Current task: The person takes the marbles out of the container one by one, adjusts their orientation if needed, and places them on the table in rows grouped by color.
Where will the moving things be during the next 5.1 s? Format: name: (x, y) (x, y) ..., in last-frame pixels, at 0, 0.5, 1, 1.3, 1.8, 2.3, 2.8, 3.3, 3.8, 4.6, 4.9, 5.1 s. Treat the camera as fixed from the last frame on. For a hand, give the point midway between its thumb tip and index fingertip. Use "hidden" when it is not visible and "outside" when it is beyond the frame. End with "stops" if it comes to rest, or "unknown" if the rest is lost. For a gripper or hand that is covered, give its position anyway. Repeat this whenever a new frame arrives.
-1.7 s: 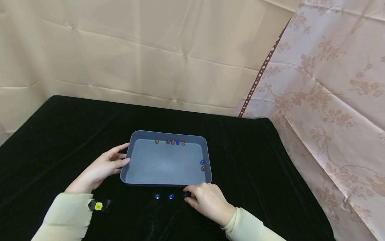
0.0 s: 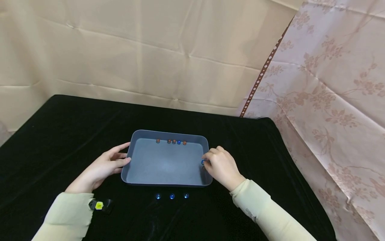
blue glass marble: (203, 162) (203, 162) hidden hidden hidden (203, 159) (200, 159) (201, 163) (204, 170) (204, 185) (203, 190) (202, 193)
right hand: (204, 161) (206, 162) (205, 161) (205, 161) (205, 161) (203, 159) (201, 160) (203, 166) (205, 174) (204, 188) (204, 193) (203, 195)

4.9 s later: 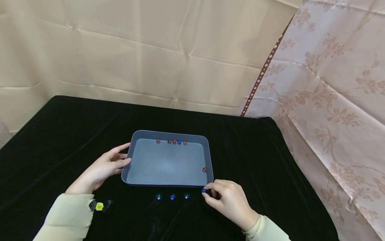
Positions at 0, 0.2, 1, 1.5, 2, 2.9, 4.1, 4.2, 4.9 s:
right hand: (204, 194) (203, 195) (200, 198) (201, 199) (201, 197) (205, 180) (205, 171) stops

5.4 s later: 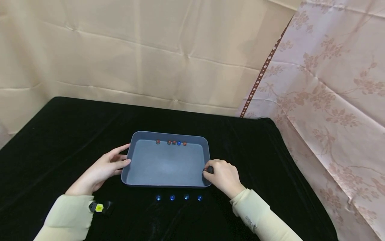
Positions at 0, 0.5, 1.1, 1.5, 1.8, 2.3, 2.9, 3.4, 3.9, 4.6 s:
amber glass marble: (205, 170) (208, 165) (202, 174) (191, 184) (184, 190) (173, 200) (165, 206) (161, 206) stops
right hand: (204, 172) (208, 168) (202, 176) (191, 186) (184, 193) (172, 202) (165, 209) (160, 208) stops

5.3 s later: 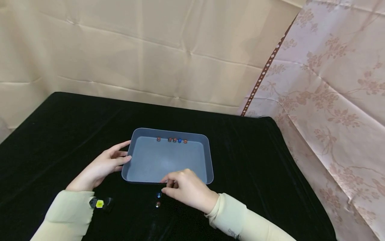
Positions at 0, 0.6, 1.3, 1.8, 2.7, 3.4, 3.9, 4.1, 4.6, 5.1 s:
right hand: (162, 187) (183, 144) (185, 131) (185, 138) (185, 143) (186, 144) (187, 144) (187, 143) (185, 138) (183, 142)

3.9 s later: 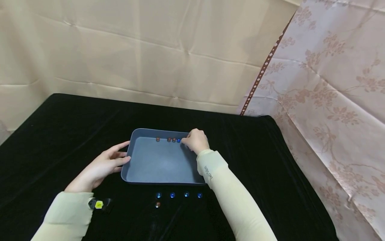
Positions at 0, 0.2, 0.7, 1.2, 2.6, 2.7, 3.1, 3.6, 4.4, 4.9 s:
amber glass marble: hidden hidden (182, 135) (181, 138) (174, 170) (174, 173) (174, 184) (174, 197) (173, 204) (173, 205)
right hand: (186, 144) (186, 142) (184, 138) (182, 141) (175, 173) (174, 176) (174, 189) (174, 201) (173, 206) (173, 206)

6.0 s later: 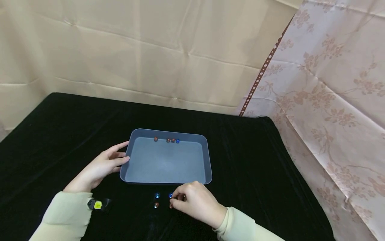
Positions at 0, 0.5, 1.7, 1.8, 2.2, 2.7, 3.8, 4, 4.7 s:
right hand: (172, 202) (172, 183) (177, 138) (177, 137) (177, 136) (179, 138) (178, 142) stops

